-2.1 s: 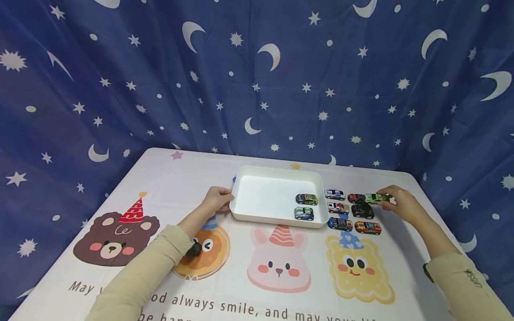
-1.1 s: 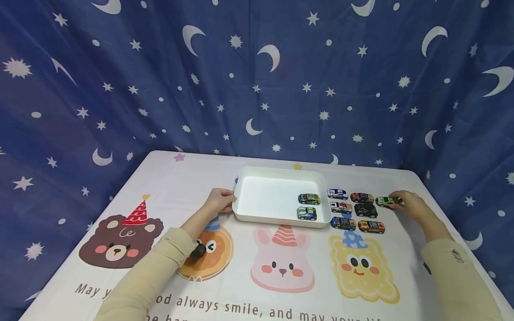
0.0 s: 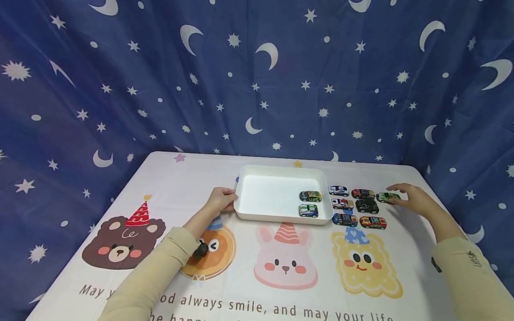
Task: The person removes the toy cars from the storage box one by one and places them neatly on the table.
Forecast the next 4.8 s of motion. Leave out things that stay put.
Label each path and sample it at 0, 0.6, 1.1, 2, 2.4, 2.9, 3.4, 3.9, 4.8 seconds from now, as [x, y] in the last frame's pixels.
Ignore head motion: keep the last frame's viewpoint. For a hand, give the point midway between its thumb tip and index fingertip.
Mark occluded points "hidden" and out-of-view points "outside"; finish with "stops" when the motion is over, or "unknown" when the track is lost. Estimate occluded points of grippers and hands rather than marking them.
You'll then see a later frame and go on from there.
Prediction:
dark green and yellow toy car: [310, 196] [310, 196] [310, 196] [310, 196] [309, 196] [310, 196] [309, 195] [309, 193] [324, 194]
right hand: [387, 196] [365, 190] [341, 189] [308, 190] [305, 194] [307, 196] [307, 197] [307, 196] [322, 196]

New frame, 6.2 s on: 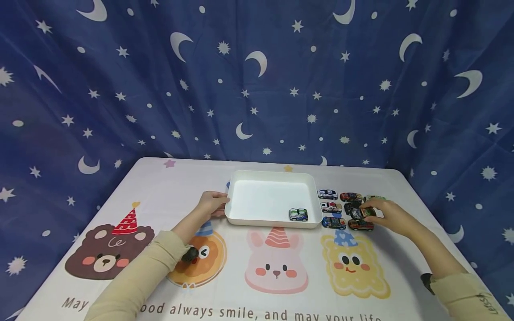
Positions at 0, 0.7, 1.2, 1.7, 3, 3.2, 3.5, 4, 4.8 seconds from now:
dark green and yellow toy car: [365, 213] [378, 209] stops
right hand: [362, 214] [375, 210] [378, 212] [376, 212] [333, 198] [321, 199] [309, 203] [295, 211] [293, 214]

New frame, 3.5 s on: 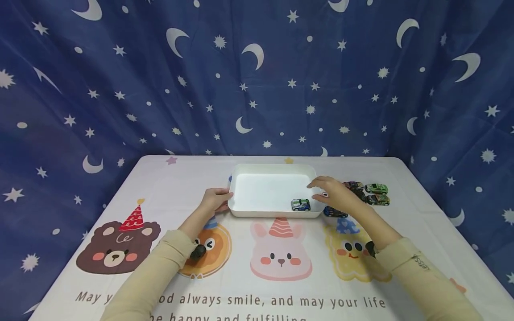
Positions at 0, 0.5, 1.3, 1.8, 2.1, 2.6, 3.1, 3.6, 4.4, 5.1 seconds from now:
white, blue and green toy car: [300, 205] [301, 204] [300, 204] [299, 203] [299, 200] [307, 200] [320, 198] [333, 202] [356, 205] [387, 212]
right hand: [309, 194] [296, 203] [295, 205] [291, 205] [291, 202] [299, 199] [314, 199] [326, 203] [348, 203] [378, 213]

